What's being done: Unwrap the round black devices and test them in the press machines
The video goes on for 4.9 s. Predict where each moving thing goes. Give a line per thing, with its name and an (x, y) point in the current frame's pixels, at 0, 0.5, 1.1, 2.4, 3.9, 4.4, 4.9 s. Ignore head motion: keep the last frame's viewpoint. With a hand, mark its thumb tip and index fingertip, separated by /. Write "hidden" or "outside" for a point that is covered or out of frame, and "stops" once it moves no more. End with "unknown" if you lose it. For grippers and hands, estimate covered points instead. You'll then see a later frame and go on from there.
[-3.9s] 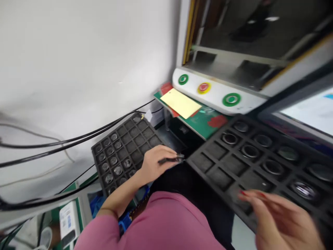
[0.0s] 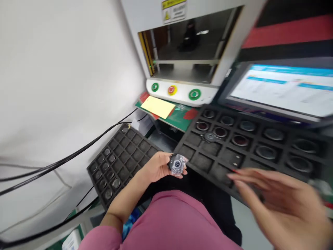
round black device: (177, 165) (234, 165) (273, 178) (308, 209) (293, 213) (312, 188) (299, 202)
clear plastic wrap: (177, 165) (298, 240) (317, 226) hidden hidden hidden (312, 227)
left hand: (169, 158)/(185, 165) (219, 158)/(226, 162) (264, 181)/(262, 175) (284, 241)/(327, 200) (285, 236)/(315, 208) (275, 179)/(313, 190) (293, 197)/(266, 202)

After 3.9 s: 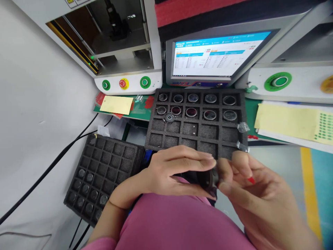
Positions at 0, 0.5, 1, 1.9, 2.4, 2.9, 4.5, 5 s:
round black device: (209, 180) (206, 157) (203, 171) (210, 189) (218, 200) (224, 209) (238, 205) (211, 116)
left hand: (216, 195)/(221, 166) (196, 153)/(222, 148) (208, 163)/(202, 171) (220, 186)/(211, 188) (214, 182)/(219, 193) (204, 187)/(222, 210) (245, 181)/(236, 219) (214, 116)/(211, 117)
right hand: (214, 192)/(243, 184) (258, 168)/(281, 156) unknown

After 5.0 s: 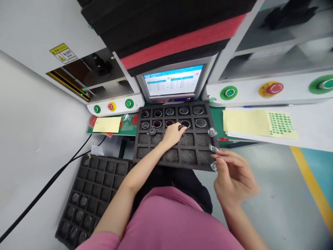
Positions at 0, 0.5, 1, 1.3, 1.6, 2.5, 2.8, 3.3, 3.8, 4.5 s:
round black device: (152, 131) (151, 131) (154, 137) (160, 141) (160, 166) (161, 181) (163, 182) (165, 183) (162, 185) (161, 177)
left hand: (186, 128)/(184, 129) (150, 130)/(146, 130) (155, 139)/(154, 137) (159, 147)/(156, 139) (164, 186)/(155, 155) (167, 199)/(161, 168) (168, 196)/(164, 171) (167, 194)/(165, 171) (168, 201)/(165, 173) (155, 168)/(163, 175)
right hand: (217, 158)/(217, 160) (202, 161)/(199, 163) (186, 161)/(186, 164) (180, 157)/(183, 151) (160, 166)/(168, 150) (167, 186)/(170, 192) (167, 186)/(172, 195) (165, 184)/(171, 195) (162, 187)/(175, 183) (164, 193)/(171, 178)

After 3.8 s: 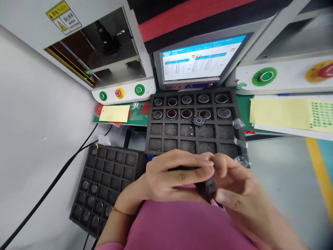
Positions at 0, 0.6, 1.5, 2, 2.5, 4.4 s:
round black device: (207, 186) (199, 174) (201, 184) (202, 191) (207, 197) (209, 185)
left hand: (215, 205)/(222, 174) (198, 164)/(202, 172) (201, 179)/(201, 181) (199, 178)/(206, 181) (199, 184)/(213, 188) (205, 167)/(218, 182)
right hand: (211, 190)/(221, 184) (197, 192)/(222, 179) (201, 200)/(215, 198) unknown

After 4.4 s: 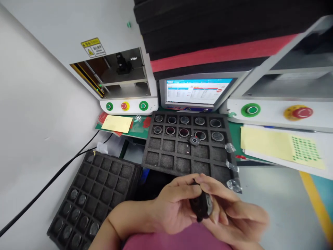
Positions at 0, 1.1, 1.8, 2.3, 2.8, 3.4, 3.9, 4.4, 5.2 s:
round black device: (201, 202) (252, 189) (242, 189) (236, 180) (199, 125) stops
round black device: (195, 140) (197, 136) (194, 138) (192, 131) (172, 122) (174, 121) (174, 121) (174, 121) (148, 103)
round black device: hidden hidden hidden hidden hidden hidden (141, 98) (169, 143) (169, 143)
round black device: hidden hidden hidden hidden hidden hidden hidden (267, 101) (198, 147)
left hand: (198, 182)/(208, 198) (193, 143)/(197, 135) (196, 144)/(195, 137) (198, 136)/(195, 129) (172, 126)/(173, 119) unknown
right hand: (201, 204)/(230, 220) (251, 194)/(306, 213) (241, 201)/(287, 219) (230, 186)/(259, 191) (191, 124)/(196, 121) (279, 94)/(284, 102) unknown

